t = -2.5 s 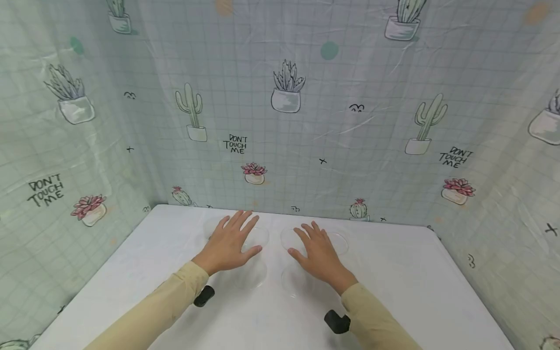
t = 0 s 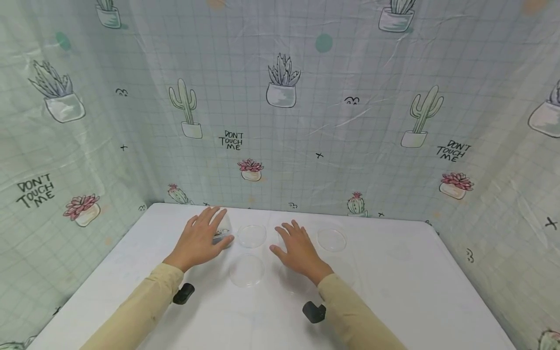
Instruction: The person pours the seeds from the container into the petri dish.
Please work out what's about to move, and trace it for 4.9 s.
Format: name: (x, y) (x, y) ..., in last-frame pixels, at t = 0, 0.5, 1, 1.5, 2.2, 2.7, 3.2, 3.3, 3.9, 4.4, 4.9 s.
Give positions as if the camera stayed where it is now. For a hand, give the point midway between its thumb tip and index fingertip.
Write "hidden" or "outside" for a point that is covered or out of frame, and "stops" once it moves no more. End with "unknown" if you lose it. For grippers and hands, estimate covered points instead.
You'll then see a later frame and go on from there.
left hand: (226, 225) (220, 226) (217, 227) stops

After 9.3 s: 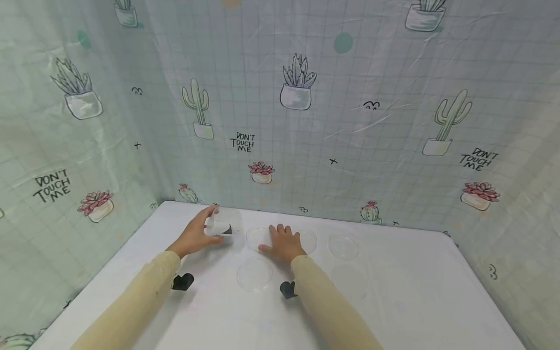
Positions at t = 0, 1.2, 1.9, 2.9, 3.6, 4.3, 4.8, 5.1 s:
clear plastic seed container: (224, 225) (230, 223) (238, 223) (244, 226) (247, 225) (250, 225) stops
left hand: (217, 223) (225, 220) (234, 220) (241, 221) (244, 221) stops

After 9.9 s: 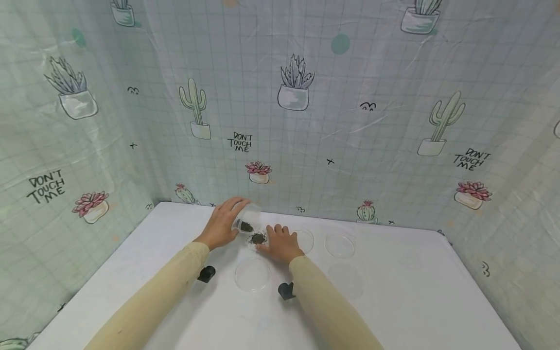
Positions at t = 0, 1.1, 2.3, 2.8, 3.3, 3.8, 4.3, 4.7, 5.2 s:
clear plastic seed container: (247, 219) (232, 218) (225, 230) stops
left hand: (241, 216) (227, 216) (218, 227) (222, 226) (226, 223) (228, 224) (226, 219) (226, 222) (227, 224)
right hand: (260, 237) (257, 238) (253, 253) (250, 261) (248, 272) (249, 277) (248, 279) (249, 277) (250, 272)

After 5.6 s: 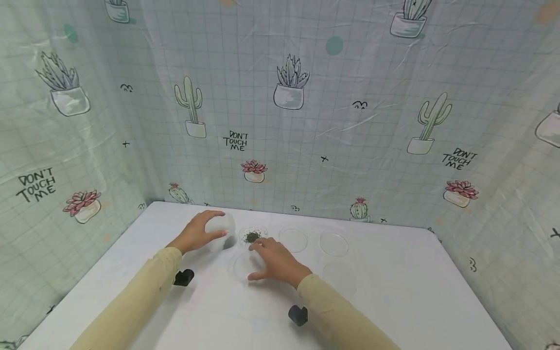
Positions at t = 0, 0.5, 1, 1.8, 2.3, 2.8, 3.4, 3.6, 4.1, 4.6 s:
clear petri dish lid: (251, 265) (252, 261) (253, 258) (252, 252) (253, 249) (253, 244) (253, 241) stops
right hand: (246, 265) (247, 260) (247, 259) (247, 253) (247, 250) (248, 246) (249, 243) stops

